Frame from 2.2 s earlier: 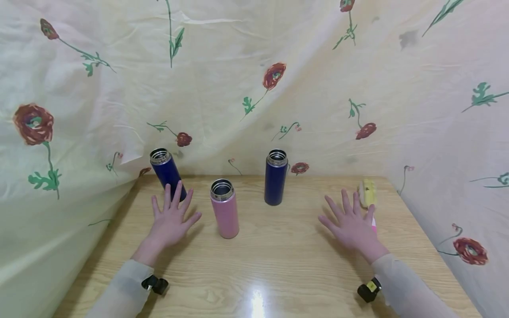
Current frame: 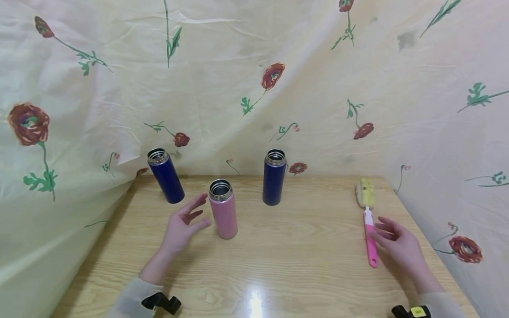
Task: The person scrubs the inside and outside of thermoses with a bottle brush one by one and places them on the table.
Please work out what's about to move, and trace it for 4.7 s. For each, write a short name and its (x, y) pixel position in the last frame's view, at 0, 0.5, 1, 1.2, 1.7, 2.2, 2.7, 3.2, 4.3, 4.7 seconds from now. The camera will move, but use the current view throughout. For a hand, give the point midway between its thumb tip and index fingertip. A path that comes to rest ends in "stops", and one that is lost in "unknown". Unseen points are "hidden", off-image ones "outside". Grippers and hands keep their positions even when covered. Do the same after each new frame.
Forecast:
bottle brush with pink handle and yellow sponge head: (368, 220) (368, 220) (368, 220) (368, 220) (368, 220) (367, 220) (367, 214) (378, 192) (356, 169) (349, 161)
left hand: (215, 208) (220, 207) (224, 207) (225, 207) (226, 207) stops
right hand: (382, 225) (381, 230) (381, 232) (380, 232) (379, 235) (379, 236) (384, 229) (396, 209) (402, 179) (396, 169)

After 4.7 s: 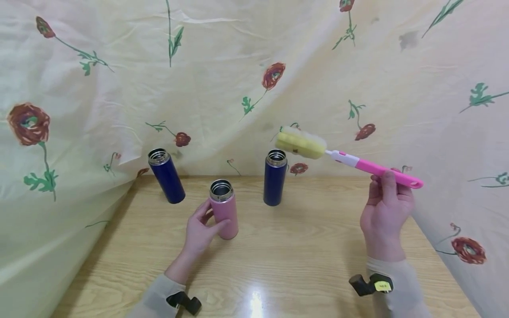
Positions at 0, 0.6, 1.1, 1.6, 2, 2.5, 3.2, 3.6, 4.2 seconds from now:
bottle brush with pink handle and yellow sponge head: (350, 161) (308, 146) (289, 143) (272, 145) (267, 142) (258, 141) (246, 145) (231, 158) (225, 183)
right hand: (397, 169) (360, 141) (337, 125) (312, 114) (304, 107) (290, 105) (263, 115) (241, 131) (230, 168)

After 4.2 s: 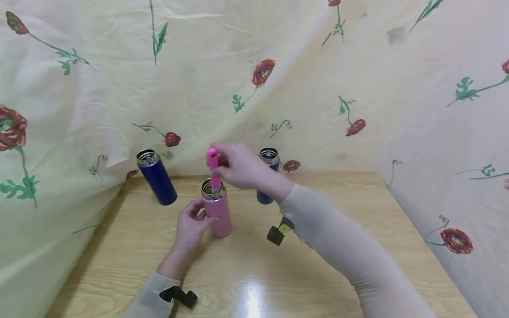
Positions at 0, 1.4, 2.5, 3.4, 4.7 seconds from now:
pink thermos: (217, 209) (236, 207) (239, 204) (238, 209) (239, 199)
bottle brush with pink handle and yellow sponge head: (216, 183) (251, 200) (273, 189) (282, 200) (270, 186)
left hand: (222, 209) (245, 208) (245, 206) (243, 210) (246, 201)
right hand: (220, 168) (274, 186) (318, 167) (330, 191) (311, 166)

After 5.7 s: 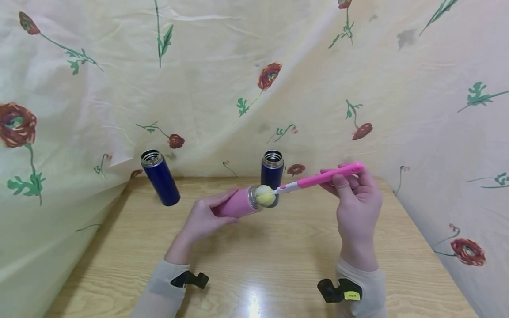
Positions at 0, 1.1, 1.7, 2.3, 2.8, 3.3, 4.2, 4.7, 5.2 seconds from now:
bottle brush with pink handle and yellow sponge head: (293, 186) (259, 208) (257, 200) (267, 194) (281, 190) (294, 187) (261, 204) (265, 196) (277, 194)
right hand: (344, 169) (296, 201) (289, 186) (310, 176) (328, 172) (343, 172) (296, 192) (296, 181) (314, 178)

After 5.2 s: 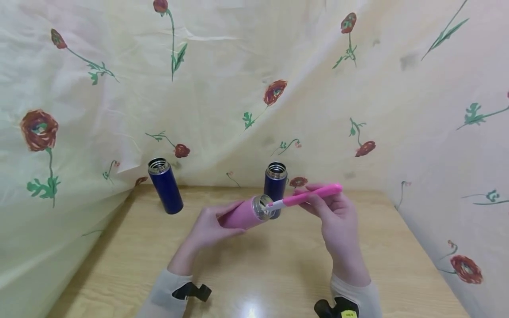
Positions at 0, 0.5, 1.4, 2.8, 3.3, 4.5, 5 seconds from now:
pink thermos: (246, 214) (244, 214) (237, 216) (237, 214) (238, 215) (236, 211) (231, 206)
bottle brush with pink handle and yellow sponge head: (278, 204) (288, 202) (314, 201) (324, 193) (319, 195) (323, 190) (321, 195)
left hand: (253, 216) (250, 217) (245, 218) (244, 216) (245, 216) (240, 215) (237, 210)
right hand: (315, 189) (331, 188) (366, 185) (385, 184) (377, 187) (377, 187) (370, 188)

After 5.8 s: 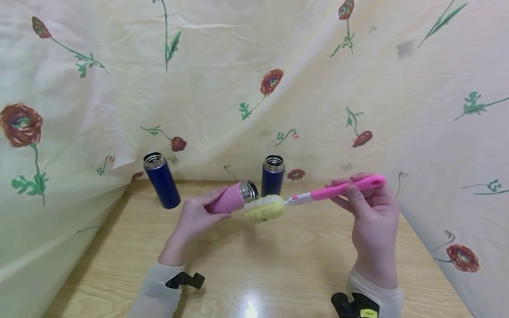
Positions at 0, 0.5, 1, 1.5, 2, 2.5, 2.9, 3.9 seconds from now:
pink thermos: (231, 199) (231, 204) (239, 209) (240, 207) (235, 201) (230, 195) (230, 196) (235, 203)
bottle brush with pink handle and yellow sponge head: (309, 197) (307, 194) (311, 185) (314, 181) (315, 181) (314, 187) (317, 194) (307, 181)
left hand: (237, 202) (241, 206) (245, 210) (245, 210) (239, 205) (235, 199) (235, 200) (237, 191)
right hand: (357, 182) (361, 181) (366, 178) (369, 178) (366, 177) (364, 177) (368, 181) (356, 183)

